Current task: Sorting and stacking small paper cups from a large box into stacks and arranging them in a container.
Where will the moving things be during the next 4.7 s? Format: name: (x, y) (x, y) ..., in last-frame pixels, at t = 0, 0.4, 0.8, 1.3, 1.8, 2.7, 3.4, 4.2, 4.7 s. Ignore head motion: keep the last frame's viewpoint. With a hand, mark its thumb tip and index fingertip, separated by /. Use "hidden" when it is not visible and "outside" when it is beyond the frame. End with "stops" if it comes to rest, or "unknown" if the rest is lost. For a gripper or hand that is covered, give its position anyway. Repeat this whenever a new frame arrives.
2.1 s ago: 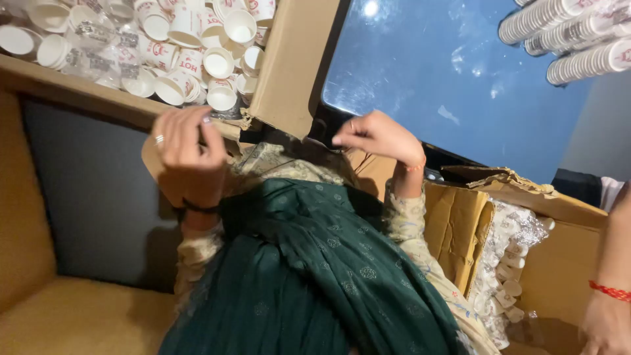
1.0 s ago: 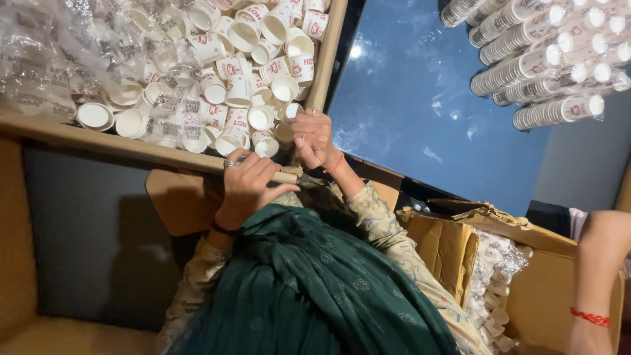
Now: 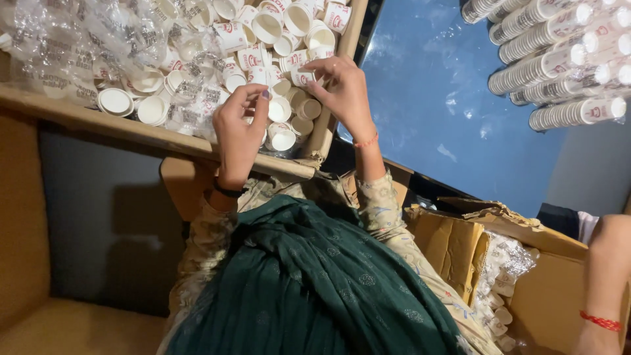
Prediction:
tall stack of paper cups: (258, 79) (261, 95) (253, 101) (259, 96) (259, 99) (275, 104) (292, 99) (284, 100) (288, 106)
single white paper cup: (304, 75) (289, 81) (287, 73) hidden hidden hidden hidden hidden hidden
left hand: (265, 97)/(263, 91) (274, 114)/(259, 84) (258, 105)/(254, 89) (277, 120)/(265, 86) (272, 118)/(264, 80) (269, 120)/(274, 77) (294, 121)/(281, 67) (296, 115)/(279, 66) (293, 122)/(279, 67)
right hand: (309, 85)/(308, 70) (287, 78)/(292, 70) (301, 63)/(304, 56) (287, 76)/(286, 69) (288, 95)/(287, 94) (289, 90)/(283, 84) (308, 87)/(304, 75) (307, 56)/(308, 50) unknown

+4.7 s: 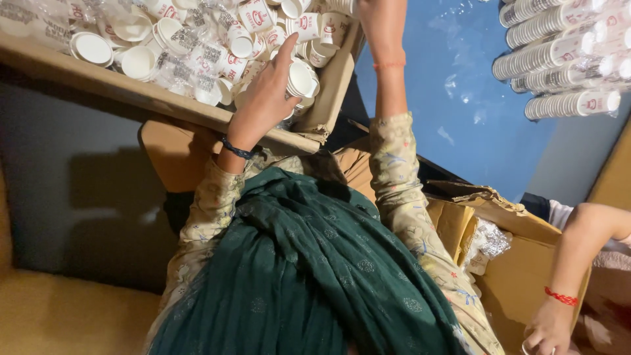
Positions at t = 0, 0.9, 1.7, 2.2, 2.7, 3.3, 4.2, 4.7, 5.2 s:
tall stack of paper cups: (297, 79) (308, 80) (308, 87) (304, 88) (308, 86) (307, 82) (311, 72) stops
short stack of paper cups: hidden (363, 83) (363, 91) (341, 89) (351, 90) (342, 84) (360, 71) (352, 69) (356, 75)
left hand: (300, 97)/(292, 33) (302, 98)/(312, 42) (305, 105)/(317, 55) (302, 101)/(319, 58) (301, 102)/(318, 59) (296, 100)/(317, 44) (301, 84)/(316, 55) (298, 85)/(312, 54) (299, 89)/(314, 57)

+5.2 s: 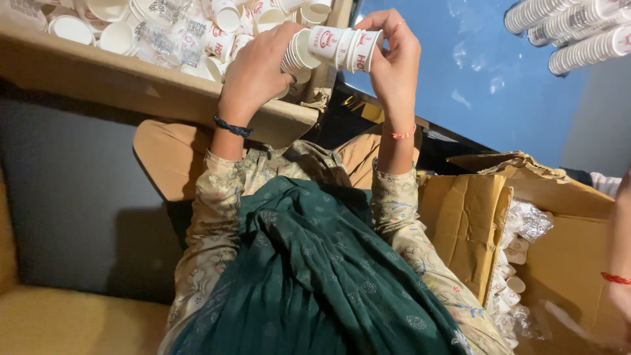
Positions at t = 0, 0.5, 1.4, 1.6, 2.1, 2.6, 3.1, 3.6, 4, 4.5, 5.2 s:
tall stack of paper cups: (297, 52) (292, 57) (293, 65) (293, 62) (295, 65) (301, 61) (297, 64) (303, 62) (300, 61) (307, 61) (309, 59)
short stack of paper cups: (345, 47) (338, 50) (341, 55) (344, 55) (353, 62) (374, 52) (349, 59) (367, 53) (328, 58) hidden hidden
left hand: (287, 72)/(297, 34) (290, 77)/(298, 35) (283, 79)/(299, 37) (287, 82)/(298, 41) (289, 83)/(299, 38) (287, 82)/(297, 36) (286, 81)/(299, 37) (287, 80)/(300, 39) (287, 82)/(299, 39) (293, 83)/(302, 40) (285, 76)/(303, 39)
right hand: (363, 40)/(363, 30) (356, 38)/(351, 28) (355, 45)/(343, 37) (363, 46)/(353, 34) (365, 52)/(358, 39) (384, 40)/(381, 28) (359, 48)/(350, 36) (374, 41)/(387, 14) (332, 39)/(335, 23) outside outside

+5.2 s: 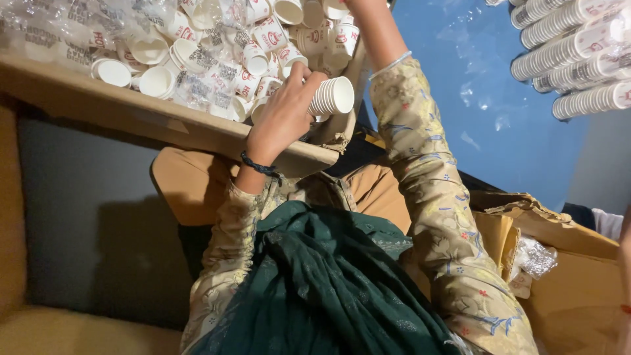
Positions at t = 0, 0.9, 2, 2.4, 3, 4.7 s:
tall stack of paper cups: (326, 97) (322, 109) (323, 109) (327, 108) (330, 108) (321, 78)
short stack of paper cups: hidden (366, 121) (375, 121) (391, 124) (397, 125) hidden
left hand: (303, 110)/(322, 80) (296, 114)/(323, 88) (296, 113)/(322, 88) (296, 113)/(322, 87) (297, 113)/(321, 87) (308, 106)/(302, 68)
right hand: (373, 20)/(376, 3) (382, 112)/(379, 105) (389, 114)/(389, 108) (411, 116)/(414, 109) (409, 116)/(411, 110) unknown

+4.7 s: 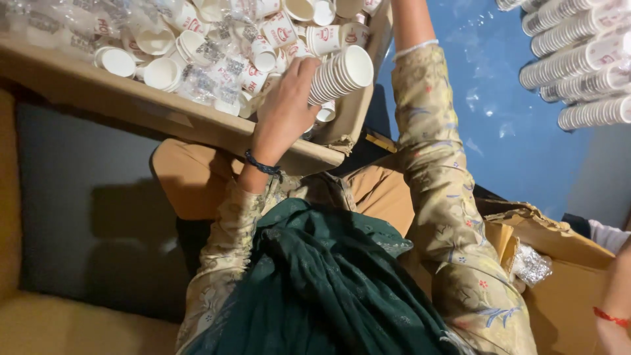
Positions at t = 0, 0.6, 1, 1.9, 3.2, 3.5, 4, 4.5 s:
tall stack of paper cups: (335, 76) (350, 78) (343, 84) (345, 111) (351, 115) (347, 114) (347, 113) (347, 102)
short stack of paper cups: hidden hidden hidden (428, 146) (430, 135) (428, 133) (420, 132) (434, 115)
left hand: (319, 103)/(316, 65) (322, 97)/(328, 66) (323, 111)/(325, 74) (306, 113)/(335, 90) (307, 115)/(335, 92) (306, 114)/(334, 91) (308, 113)/(336, 90) (310, 117)/(331, 86)

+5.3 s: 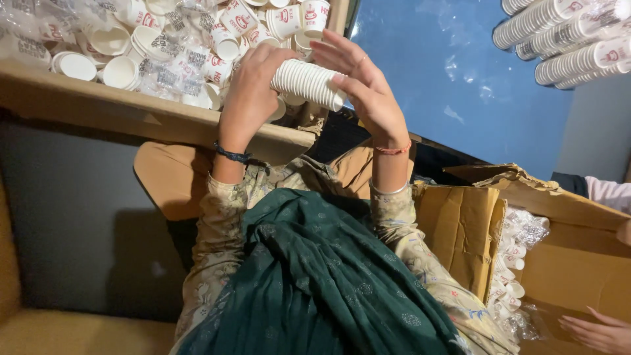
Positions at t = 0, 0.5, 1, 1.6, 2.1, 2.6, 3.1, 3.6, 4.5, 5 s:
tall stack of paper cups: (306, 82) (324, 100) (372, 100) (370, 102) (366, 118) (375, 114) (390, 131) (373, 121) (350, 138) (331, 123)
clear plastic sleeve: hidden hidden hidden hidden hidden hidden (326, 75) (323, 80) (299, 58) (293, 55)
left hand: (268, 84)/(292, 55) (289, 93)/(306, 51) (202, 18)/outside (217, 17)/outside (249, 16)/(236, 6) (277, 4)/(270, 6) (336, 74)/(335, 71) (329, 75)/(333, 70) (312, 101)/(317, 96) (313, 124)/(316, 118)
right hand: (332, 79)/(328, 34) (353, 110)/(326, 61) (405, 111)/(377, 76) (406, 113)/(376, 81) (405, 126)/(376, 94) (407, 127)/(385, 91) (423, 144)/(400, 108) (405, 136)/(382, 100) (372, 138)/(340, 110) (349, 139)/(345, 114)

